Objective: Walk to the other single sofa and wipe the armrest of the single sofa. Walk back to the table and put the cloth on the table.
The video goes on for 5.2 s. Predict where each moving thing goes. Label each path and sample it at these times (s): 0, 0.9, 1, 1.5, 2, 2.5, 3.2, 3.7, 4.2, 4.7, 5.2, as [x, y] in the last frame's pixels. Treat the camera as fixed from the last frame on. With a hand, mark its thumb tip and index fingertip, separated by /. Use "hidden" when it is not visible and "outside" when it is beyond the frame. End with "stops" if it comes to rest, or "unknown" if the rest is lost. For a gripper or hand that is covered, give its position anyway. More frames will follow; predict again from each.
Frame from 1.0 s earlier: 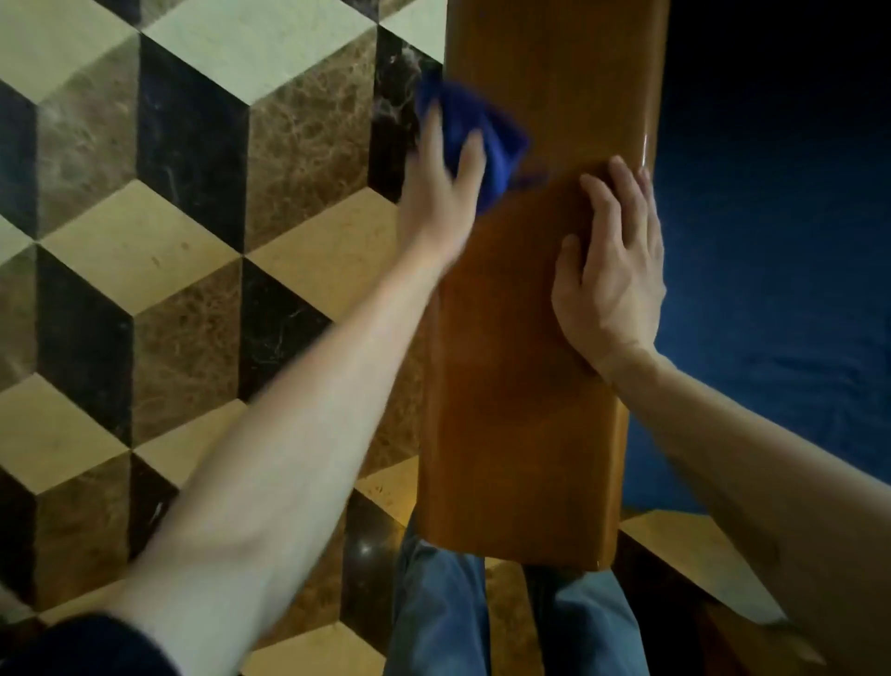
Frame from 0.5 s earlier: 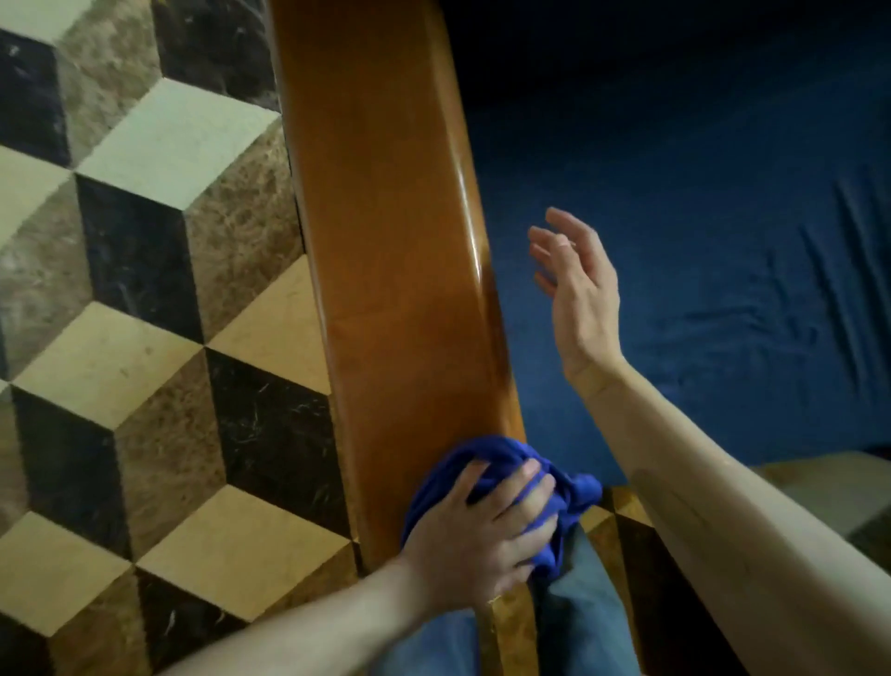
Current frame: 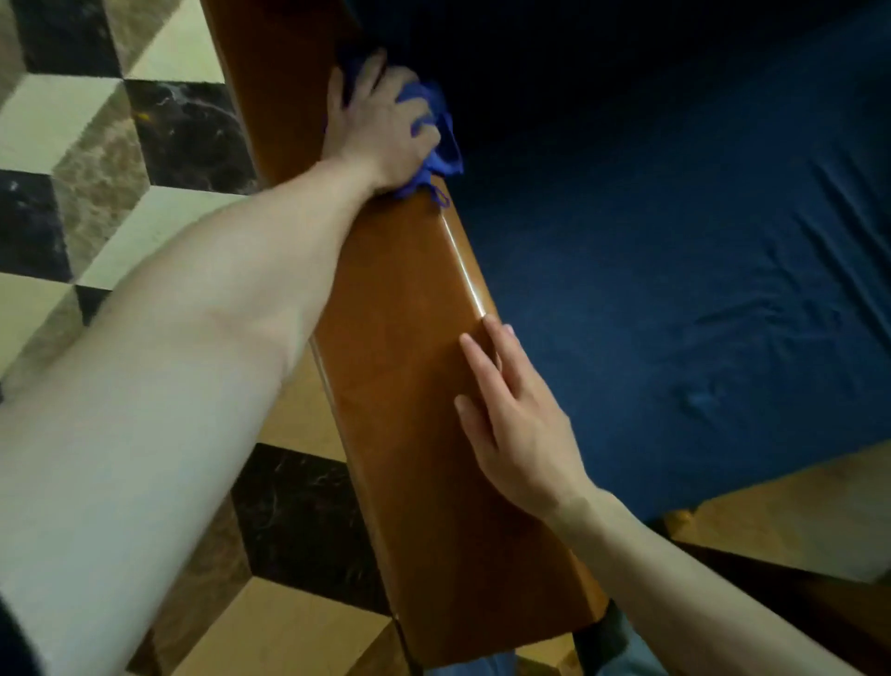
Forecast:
blue cloth: [412, 125] [470, 596] [471, 602] hidden hidden hidden hidden hidden hidden hidden hidden
left hand: [430, 137]/[420, 134] [439, 527]/[437, 484] [431, 530]/[428, 515] unknown
right hand: [464, 398]/[462, 336] [511, 573]/[518, 504] [513, 583]/[528, 534] unknown

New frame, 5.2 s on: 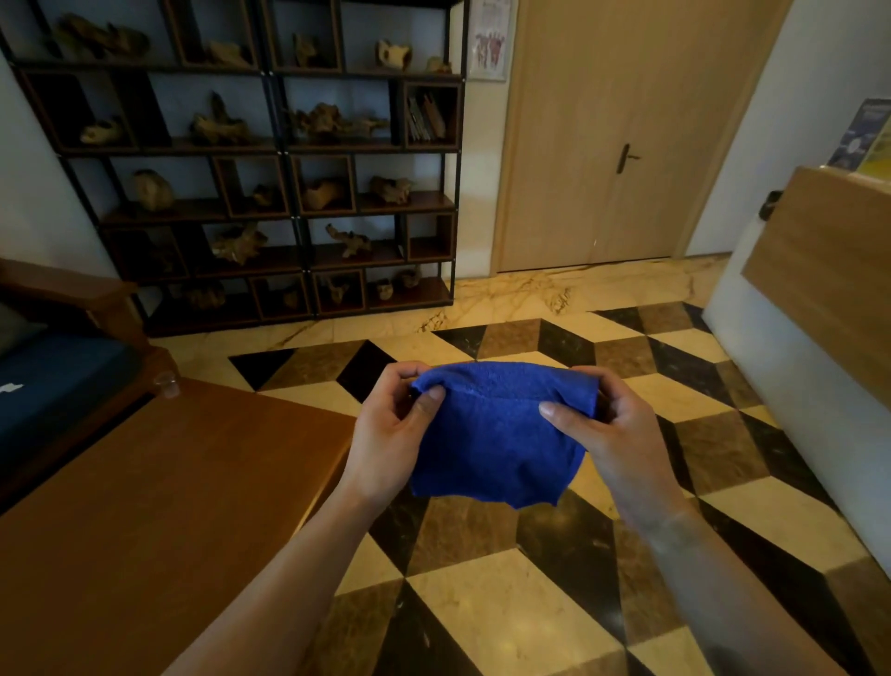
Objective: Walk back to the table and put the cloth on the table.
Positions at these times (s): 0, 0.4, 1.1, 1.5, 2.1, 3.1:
blue cloth: [498, 431] [478, 310] [454, 220] [367, 233] [289, 274] [327, 421]
left hand: [436, 389]/[441, 369] [436, 289]/[438, 276] [420, 214]/[416, 207] [333, 234]/[329, 223] [259, 282]/[254, 275] [307, 431]/[300, 432]
right hand: [544, 405]/[557, 375] [509, 291]/[518, 271] [465, 206]/[466, 193] [372, 217]/[369, 207] [291, 260]/[287, 250] [320, 410]/[314, 405]

